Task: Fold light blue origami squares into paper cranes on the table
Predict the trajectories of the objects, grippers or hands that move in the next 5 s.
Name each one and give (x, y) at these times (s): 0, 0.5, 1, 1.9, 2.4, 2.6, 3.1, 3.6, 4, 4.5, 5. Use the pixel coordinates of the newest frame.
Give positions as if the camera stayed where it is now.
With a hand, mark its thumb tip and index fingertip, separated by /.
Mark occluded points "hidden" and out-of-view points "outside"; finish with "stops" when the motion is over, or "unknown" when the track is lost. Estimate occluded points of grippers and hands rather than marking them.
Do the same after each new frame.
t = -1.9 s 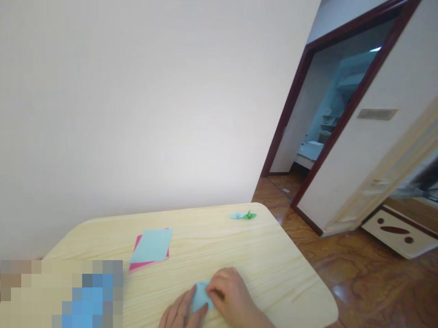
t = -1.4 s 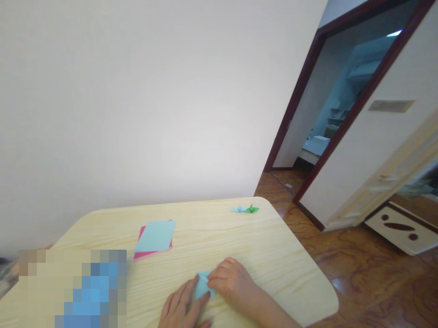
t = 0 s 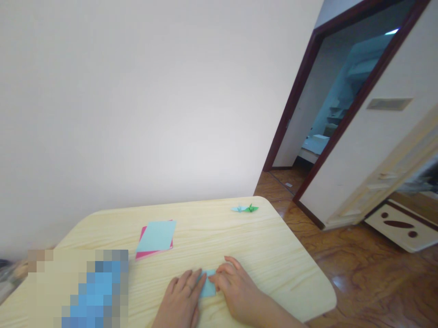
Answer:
folded light blue origami paper: (208, 283) (208, 278) stops
left hand: (187, 304)/(207, 277) (186, 305)/(204, 279) (205, 272)/(207, 279) (202, 283)/(211, 276) (205, 284)/(211, 275) (206, 285)/(211, 275) (208, 286)/(212, 277) (201, 312)/(213, 282) (198, 306)/(213, 282) (196, 317)/(208, 298) (202, 318)/(215, 291)
right hand: (226, 287)/(212, 284) (226, 281)/(211, 271) (219, 279)/(215, 276) (217, 271)/(216, 271) (218, 272)/(217, 271) (218, 272)/(217, 272) (217, 272)/(216, 272) (217, 271)/(217, 271) (213, 267)/(216, 262) (211, 269)/(212, 262) (211, 268)/(213, 263)

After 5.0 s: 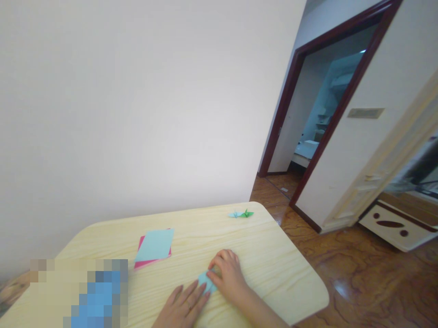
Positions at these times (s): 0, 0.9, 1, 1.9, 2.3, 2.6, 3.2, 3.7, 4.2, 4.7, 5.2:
folded light blue origami paper: (207, 282) (207, 282) (207, 280) (207, 287) (203, 283) (201, 279) (200, 278) (198, 278) (197, 277) (201, 276) (198, 280)
right hand: (209, 274)/(210, 269) (212, 269)/(210, 271) (213, 267)/(210, 269) (221, 284)/(207, 278) (214, 294)/(206, 285) (209, 289)/(208, 285) (206, 275)/(204, 273) (203, 276)/(201, 272) (207, 280)/(203, 264) (208, 269)/(205, 266) (204, 276)/(199, 278)

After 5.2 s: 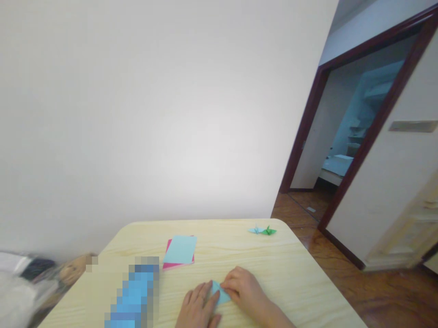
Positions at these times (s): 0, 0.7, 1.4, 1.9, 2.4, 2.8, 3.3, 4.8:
left hand: (212, 315)/(220, 292) (212, 316)/(220, 292) (211, 307)/(221, 286) (209, 307)/(221, 285) (206, 303)/(216, 293) (210, 293)/(219, 285) (214, 294)/(220, 287) (211, 297)/(219, 285)
right hand: (225, 289)/(220, 290) (225, 290)/(221, 289) (233, 294)/(224, 290) (232, 301)/(223, 283) (228, 299)/(219, 292) (229, 284)/(223, 280) (224, 284)/(220, 283) (221, 280)/(223, 279)

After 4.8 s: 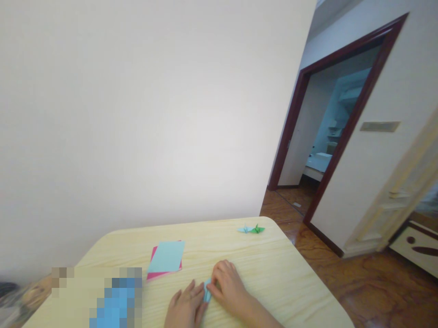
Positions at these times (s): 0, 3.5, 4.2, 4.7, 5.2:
folded light blue origami paper: (207, 292) (215, 288) (205, 261) (205, 261) (207, 264)
right hand: (211, 286)/(213, 284) (219, 302)/(214, 279) (204, 269)/(209, 266) (207, 266)/(209, 270) (215, 258)/(215, 262)

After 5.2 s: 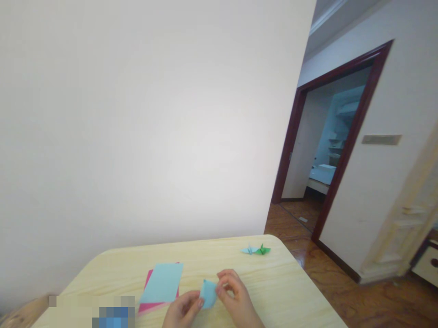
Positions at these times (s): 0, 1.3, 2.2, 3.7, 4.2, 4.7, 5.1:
folded light blue origami paper: (208, 293) (209, 296) (219, 288) (228, 302) (226, 312) outside outside
left hand: (205, 298)/(206, 301) (197, 294)/(197, 298) unknown
right hand: (217, 286)/(217, 291) (218, 286)/(218, 282) (226, 276)/(215, 291) outside (223, 327)/outside (234, 320)/(223, 300) (228, 323)/(225, 316)

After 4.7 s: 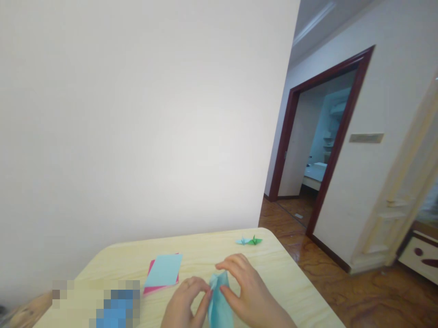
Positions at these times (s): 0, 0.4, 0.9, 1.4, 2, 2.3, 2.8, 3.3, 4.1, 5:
folded light blue origami paper: (220, 301) (218, 308) (217, 307) (220, 303) (209, 291) (209, 296) (209, 302) (209, 301) (205, 295) (206, 303)
left hand: (211, 293)/(212, 295) (210, 296)/(212, 301) (204, 300)/(215, 293) (211, 309)/(217, 302) (208, 302)/(209, 300) (208, 302)/(208, 305) (203, 299)/(206, 304) (203, 303)/(205, 303) (202, 306)/(205, 307) (203, 308)/(201, 295)
right hand: (224, 290)/(215, 275) (219, 293)/(216, 288) (220, 278)/(217, 283) (220, 280)/(214, 276) (221, 305)/(215, 289) (218, 306)/(213, 293) (221, 296)/(218, 285) (219, 296)/(219, 297) (213, 304)/(213, 307) (213, 305)/(209, 300)

